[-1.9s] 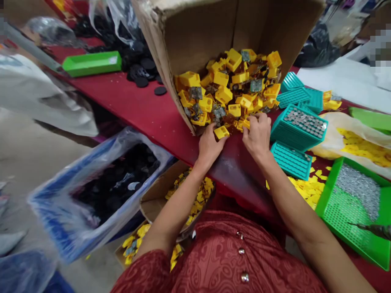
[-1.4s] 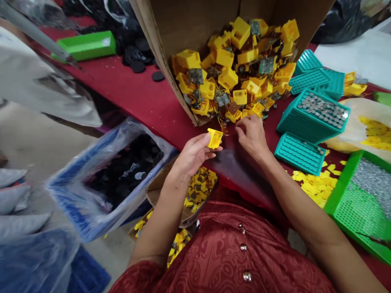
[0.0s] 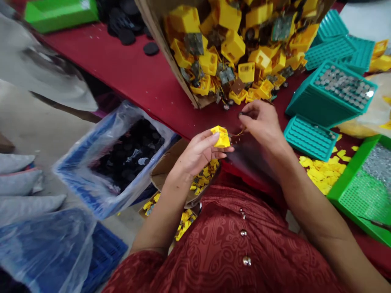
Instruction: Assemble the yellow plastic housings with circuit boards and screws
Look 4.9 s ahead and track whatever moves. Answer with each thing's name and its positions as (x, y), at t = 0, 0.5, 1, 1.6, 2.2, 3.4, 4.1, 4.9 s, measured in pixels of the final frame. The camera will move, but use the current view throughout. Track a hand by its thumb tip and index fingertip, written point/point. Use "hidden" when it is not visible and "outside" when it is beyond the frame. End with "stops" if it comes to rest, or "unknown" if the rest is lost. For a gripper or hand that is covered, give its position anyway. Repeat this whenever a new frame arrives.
yellow plastic housing: (221, 137) (250, 147) (251, 159) (264, 181) (253, 173) (268, 175) (273, 175) (275, 174)
small circuit board with wired buzzer: (232, 142) (263, 148) (262, 156) (275, 175) (261, 158) (274, 160) (275, 160) (282, 160)
left hand: (228, 134)/(227, 133) (263, 147)/(253, 141) (261, 160)/(254, 155) (264, 170)/(273, 178) (267, 174)/(253, 170) (269, 169)/(271, 165) (280, 174)/(276, 166) (278, 167)/(280, 164)
right hand: (240, 118)/(238, 115) (286, 147)/(281, 147) (280, 158)/(281, 156) (287, 159)/(285, 157) (282, 177)/(276, 174) (274, 178)/(269, 174) (276, 178)/(271, 182) (279, 178)/(274, 181)

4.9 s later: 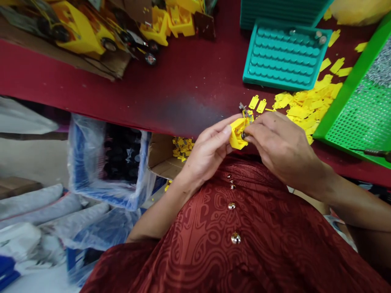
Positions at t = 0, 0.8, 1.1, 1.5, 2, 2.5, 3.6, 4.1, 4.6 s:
yellow plastic housing: (239, 133) (239, 131) (240, 133) (239, 132) (240, 131) (242, 128) (243, 133) (235, 128) (231, 125)
small circuit board with wired buzzer: (246, 112) (249, 111) (251, 113) (249, 114) (250, 112) (254, 111) (256, 118) (250, 114) (246, 109)
left hand: (237, 124)/(244, 118) (241, 121)/(246, 114) (244, 125)/(251, 118) (243, 132)/(246, 119) (238, 125)/(247, 116) (250, 130)/(250, 116) (246, 126)/(251, 118) (257, 131)/(243, 113) (250, 129)/(238, 109)
right hand: (247, 137)/(246, 140) (249, 136)/(244, 137) (248, 137)/(247, 141) (247, 138)/(244, 144) (258, 139)/(247, 135) (251, 138)/(247, 138) (256, 138)/(250, 137) (271, 132)/(265, 120) (269, 128)/(263, 122)

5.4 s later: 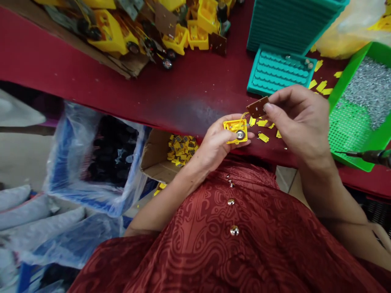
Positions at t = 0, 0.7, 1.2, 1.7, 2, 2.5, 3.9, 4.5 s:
yellow plastic housing: (236, 131) (239, 129) (242, 125) (245, 126) (246, 126) (245, 129) (225, 124) (228, 125)
small circuit board with wired buzzer: (258, 107) (250, 118) (252, 113) (255, 115) (257, 115) (264, 119) (230, 134) (228, 144)
left hand: (245, 135)/(242, 117) (245, 137)/(244, 116) (255, 135)/(251, 113) (258, 131)/(252, 113) (258, 134)/(253, 114) (256, 129)/(253, 116) (228, 120)/(229, 112) (234, 132)/(235, 115)
right hand: (260, 105)/(266, 108) (268, 116)/(267, 115) (250, 132)/(245, 134) (255, 133)/(250, 133) (255, 134)/(248, 134) (273, 128)/(261, 125) (240, 135)/(229, 135) (237, 144)/(231, 146)

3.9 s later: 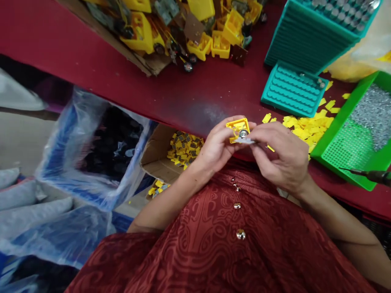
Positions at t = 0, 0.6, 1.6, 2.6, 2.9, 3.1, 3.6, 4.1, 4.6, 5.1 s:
yellow plastic housing: (238, 130) (242, 132) (262, 144) (264, 144) (261, 139) (258, 132) (258, 135) (261, 138) (264, 140) (266, 141)
small circuit board with wired buzzer: (244, 141) (241, 150) (260, 157) (266, 149) (265, 151) (264, 148) (271, 140) (267, 144) (266, 150) (271, 143)
left hand: (242, 127)/(243, 120) (247, 139)/(249, 123) (262, 151)/(267, 131) (264, 150)/(269, 129) (265, 148)/(264, 123) (268, 144)/(258, 116) (263, 143)/(260, 121) (262, 141)/(263, 124) (269, 143)/(267, 129) (279, 152)/(270, 127)
right hand: (253, 142)/(244, 142) (249, 150)/(244, 152) (270, 156)/(262, 164) (274, 145)/(273, 148) (270, 152)/(267, 154) (267, 150)/(267, 148) (278, 143)/(269, 136) (276, 145)/(271, 146) (275, 148)/(271, 153) (281, 143)/(280, 145)

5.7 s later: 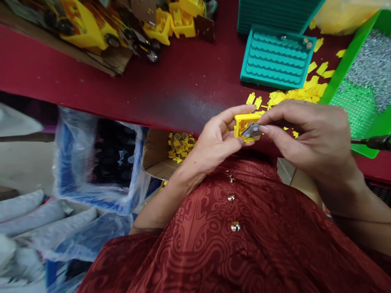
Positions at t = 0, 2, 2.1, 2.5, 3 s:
yellow plastic housing: (248, 127) (276, 126) (275, 128) (292, 128) (306, 132)
small circuit board with wired buzzer: (251, 131) (276, 126) (275, 128) (293, 128) (306, 133)
gray electric screwdriver: (378, 142) (378, 142) hidden hidden outside
left hand: (261, 137)/(256, 111) (286, 127)/(280, 109) (291, 127)/(282, 109) (311, 129)/(294, 111) (326, 134)/(305, 117)

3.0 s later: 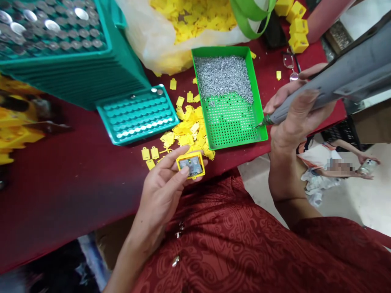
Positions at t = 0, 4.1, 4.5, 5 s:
yellow plastic housing: (191, 166) (115, 176) (108, 173) (101, 178)
gray electric screwdriver: (339, 80) (279, 127) stops
left hand: (200, 163)/(190, 147) (103, 177)/(119, 150) (97, 173)/(113, 153) (83, 178)/(107, 157)

